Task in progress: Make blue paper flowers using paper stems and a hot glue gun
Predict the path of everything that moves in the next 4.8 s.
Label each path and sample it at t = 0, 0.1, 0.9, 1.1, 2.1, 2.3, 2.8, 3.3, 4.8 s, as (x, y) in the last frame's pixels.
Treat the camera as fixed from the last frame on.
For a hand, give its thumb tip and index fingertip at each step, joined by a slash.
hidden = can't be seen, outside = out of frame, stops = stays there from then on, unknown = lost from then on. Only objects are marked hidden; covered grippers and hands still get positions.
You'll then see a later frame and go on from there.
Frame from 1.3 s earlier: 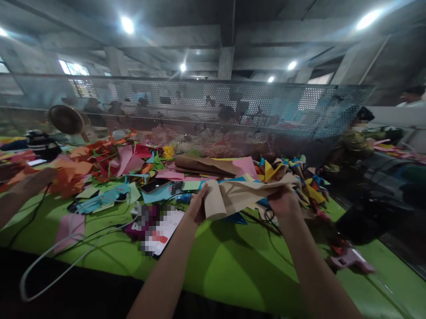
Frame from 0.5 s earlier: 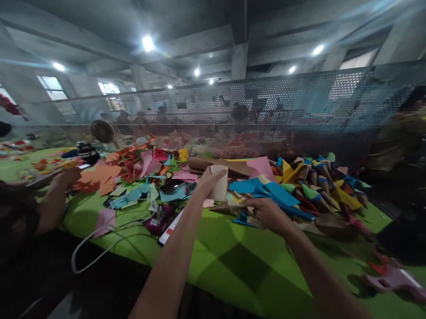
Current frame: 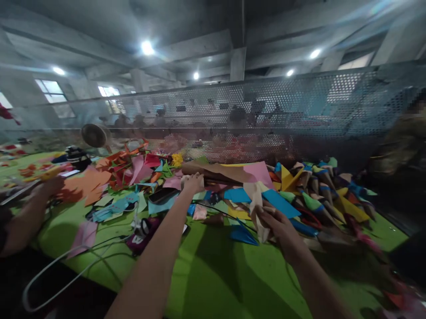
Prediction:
beige tissue piece: (258, 211) (256, 211) (257, 204) (256, 209) (248, 209) (246, 209) (218, 247) (215, 275) (206, 273)
left hand: (205, 183)/(205, 170) (211, 179)/(209, 168) (254, 227)/(257, 225) (255, 232)/(257, 234) (232, 199)/(226, 189) (249, 218)/(248, 214) (202, 231)/(201, 217) outside/(215, 294) (196, 289)/(199, 281)
right hand: (256, 206)/(250, 200) (256, 204)/(250, 197) (266, 206)/(255, 192) (251, 209)/(251, 200) unknown

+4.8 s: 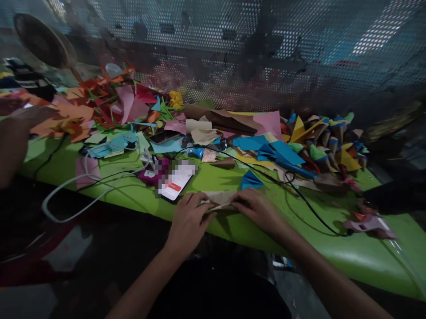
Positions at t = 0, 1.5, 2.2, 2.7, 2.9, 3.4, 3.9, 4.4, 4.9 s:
beige tissue piece: (220, 201) (221, 203) (226, 203) (285, 144) (284, 146) (297, 148) (266, 166) (255, 170) (250, 161)
brown paper cone: (224, 164) (224, 164) (224, 164) (229, 166) (227, 165) (234, 153) (238, 162) (238, 165) (240, 165)
left hand: (213, 211)/(215, 206) (209, 202)/(210, 201) (215, 204)/(217, 205) (233, 163)/(230, 158) (225, 170)/(226, 159) (243, 157)/(240, 152) (252, 169)/(248, 162) (250, 174)/(249, 162) (254, 173)/(249, 164)
right hand: (232, 203)/(231, 206) (231, 201)/(228, 201) (235, 202)/(233, 201) (262, 145)/(263, 146) (268, 144)/(268, 144) (278, 147)/(279, 144) (259, 162)/(255, 160) (250, 170)/(243, 164) (255, 161)/(253, 165)

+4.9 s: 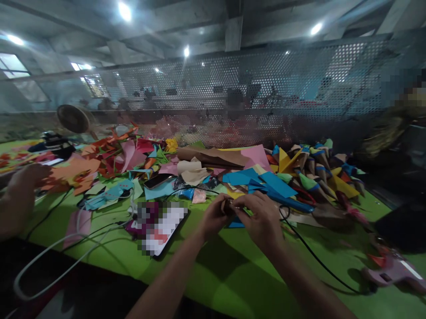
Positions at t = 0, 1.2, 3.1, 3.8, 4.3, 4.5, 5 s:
beige tissue piece: (194, 177) (194, 177) (194, 177) (194, 177) (194, 177) (215, 182) (223, 205)
brown paper cone: (226, 206) (222, 206) (221, 205) (208, 196) (202, 192) (193, 189) (192, 190)
left hand: (239, 215)/(234, 205) (233, 215)/(230, 197) (231, 215)/(226, 204) (227, 198)/(214, 200) (216, 190)/(209, 188) (206, 185)/(202, 185) (205, 193)/(201, 185)
right hand: (235, 204)/(234, 208) (218, 220)/(223, 216) (219, 219)/(219, 213) (224, 182)/(219, 177) unknown

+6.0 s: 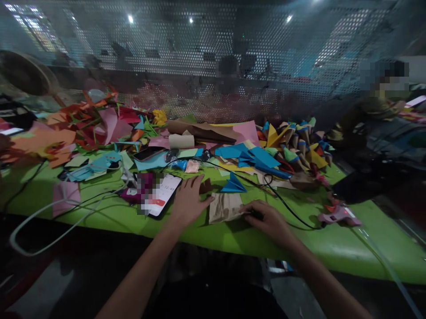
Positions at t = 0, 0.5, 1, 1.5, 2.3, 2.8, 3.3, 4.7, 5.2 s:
beige tissue piece: (226, 207) (227, 211) (226, 213) (227, 209) (232, 181) (242, 156) (250, 159) (221, 176) hidden
brown paper cone: (205, 186) (201, 188) (201, 188) (201, 188) (201, 188) (204, 187) (216, 171) (215, 178) (219, 179)
left hand: (212, 196)/(204, 177) (213, 212)/(213, 210) (220, 221)/(219, 212) (216, 208)/(215, 202) (221, 196)/(221, 199) (205, 192)/(204, 185) (219, 178)/(217, 168) (223, 183)/(222, 177) (226, 184)/(222, 182)
right hand: (245, 215)/(243, 214) (244, 208)/(243, 205) (240, 218)/(236, 217) (238, 206)/(238, 205) (239, 186)/(233, 177) (232, 165)/(234, 160) (240, 163)/(240, 160) (226, 177)/(219, 174) (225, 175)/(222, 178)

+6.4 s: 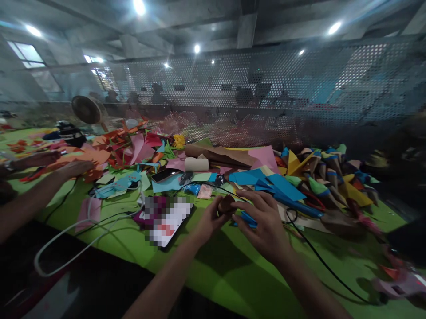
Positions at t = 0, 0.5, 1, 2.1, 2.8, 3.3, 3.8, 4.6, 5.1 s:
beige tissue paper roll: (196, 164) (196, 164) (196, 164) (196, 164) (190, 164) (187, 158) (212, 201) (222, 218) (228, 222)
beige tissue piece: hidden hidden hidden hidden hidden hidden hidden (256, 197) (260, 207)
brown paper cone: (226, 206) (227, 207) (227, 208) (221, 203) (216, 200) (211, 203) hidden hidden hidden
left hand: (234, 212)/(230, 202) (235, 216)/(231, 205) (233, 220)/(231, 203) (223, 209)/(221, 203) (221, 212)/(218, 193) (210, 195)/(209, 187) (207, 193)/(220, 187) (218, 208)/(224, 204) (225, 206)/(230, 206)
right hand: (237, 213)/(232, 206) (233, 217)/(230, 211) (231, 218)/(227, 212) (237, 209)/(232, 199) (193, 167)/(195, 160) (199, 161)/(195, 150) (229, 214)/(214, 189) (275, 201)/(265, 193) (274, 182)/(271, 196)

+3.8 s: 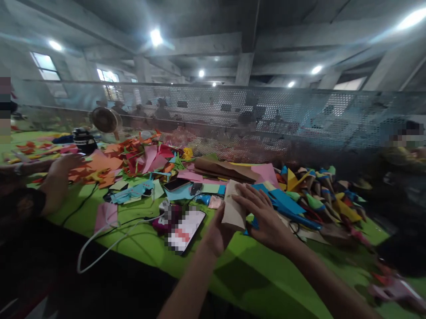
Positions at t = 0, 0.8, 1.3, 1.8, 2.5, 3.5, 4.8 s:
beige tissue paper roll: (234, 207) (243, 223) (247, 227) (215, 172) (215, 179) stops
beige tissue piece: hidden (268, 207) (273, 214) (304, 210) (272, 209) (263, 215) (259, 217)
left hand: (227, 201)/(235, 197) (237, 215)/(239, 213) (242, 213)/(244, 214) (223, 175)/(209, 167) (250, 185)/(250, 183) (256, 214)/(259, 205) (254, 208)/(254, 209)
right hand: (245, 221)/(233, 197) (284, 210)/(274, 204) (284, 193)/(282, 205) (317, 190)/(310, 196) (278, 200)/(274, 201) (264, 206)/(263, 208) (262, 210)/(259, 212)

